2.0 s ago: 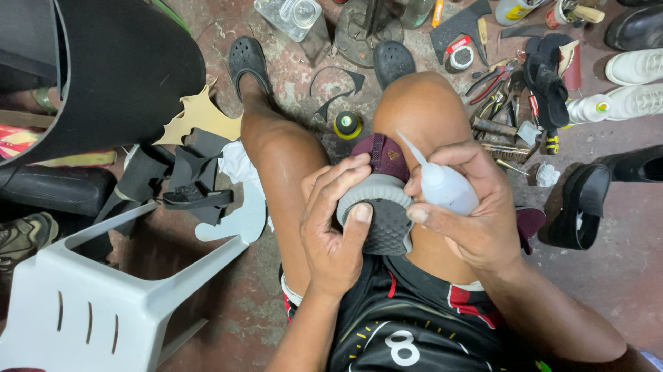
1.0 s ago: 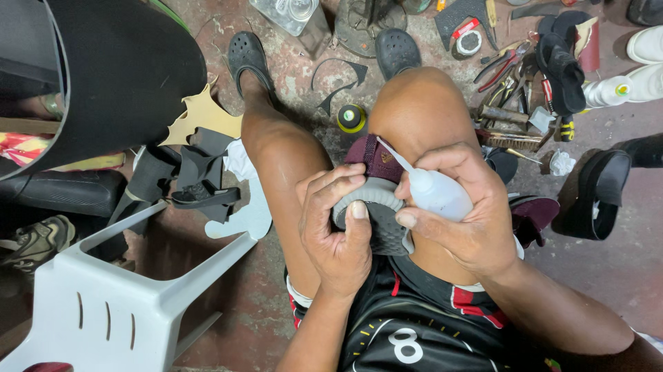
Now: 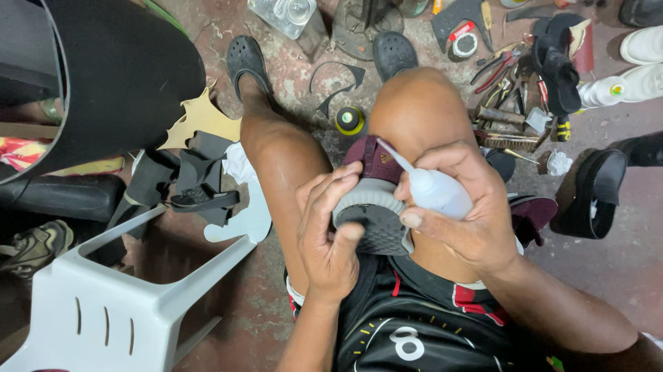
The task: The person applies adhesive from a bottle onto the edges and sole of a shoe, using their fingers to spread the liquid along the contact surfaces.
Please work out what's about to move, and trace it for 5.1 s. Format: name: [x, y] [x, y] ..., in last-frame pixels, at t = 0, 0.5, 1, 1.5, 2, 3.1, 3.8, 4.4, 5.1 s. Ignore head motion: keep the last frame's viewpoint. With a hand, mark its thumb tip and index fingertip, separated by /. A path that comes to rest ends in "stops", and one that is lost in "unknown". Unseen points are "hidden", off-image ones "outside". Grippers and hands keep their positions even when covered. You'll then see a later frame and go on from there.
translucent glue bottle with nozzle: [437, 192] [421, 195] [421, 195] [421, 193] [404, 205] [410, 200] [414, 200] stops
left hand: [353, 214]/[355, 176] [365, 209]/[344, 185] [366, 205]/[344, 181] [362, 211]/[341, 182] [341, 216]/[347, 217] [351, 216]/[341, 211] [355, 213]/[340, 207] [354, 214]/[339, 210] [348, 222]/[343, 188]
right hand: [406, 217]/[420, 173] [394, 220]/[401, 179] [392, 218]/[399, 177] [397, 216]/[404, 175] [379, 230]/[383, 192] [387, 221]/[390, 186] [389, 220]/[394, 185] stops

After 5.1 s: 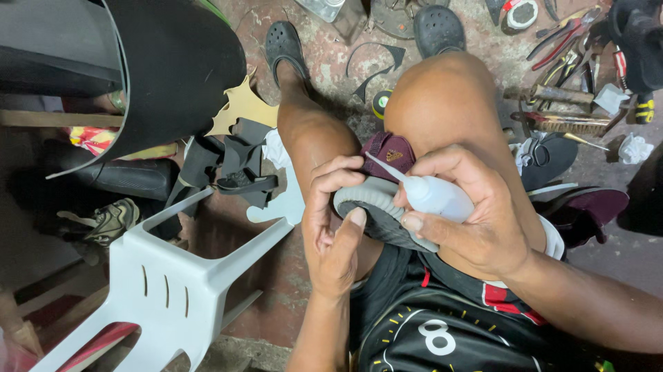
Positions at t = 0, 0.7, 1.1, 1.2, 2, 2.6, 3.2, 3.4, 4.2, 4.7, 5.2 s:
left hand: [362, 218]/[359, 183] [366, 212]/[362, 185] [364, 213]/[362, 189] [363, 213]/[361, 189] [368, 207]/[347, 196] [369, 207]/[345, 200] [373, 208]/[348, 197] [373, 209]/[345, 196] [377, 210]/[348, 204] [379, 213]/[363, 208] [367, 225]/[380, 216]

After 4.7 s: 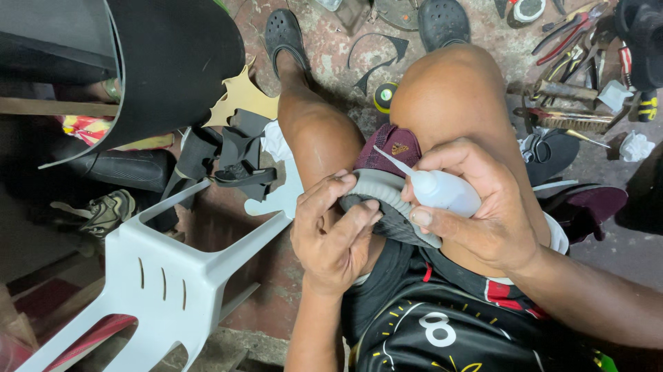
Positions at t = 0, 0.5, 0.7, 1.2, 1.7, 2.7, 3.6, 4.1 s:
maroon sneaker with grey sole: [385, 187] [393, 186] [394, 187] [391, 190] [388, 191] [376, 203] [379, 200] [379, 199]
translucent glue bottle with nozzle: [442, 192] [443, 192] [445, 193] [442, 193] [437, 188] [525, 192] [510, 190] [509, 190]
left hand: [383, 210]/[368, 205] [371, 222]/[386, 213] [367, 223]/[375, 216] [373, 225]/[392, 213] [367, 229]/[382, 208] [379, 225]/[344, 183] stops
right hand: [419, 215]/[421, 177] [419, 218]/[421, 179] [421, 217]/[423, 178] [420, 217]/[419, 178] [417, 211]/[417, 174] [510, 213]/[540, 149] [493, 208]/[522, 145] [490, 209]/[523, 144]

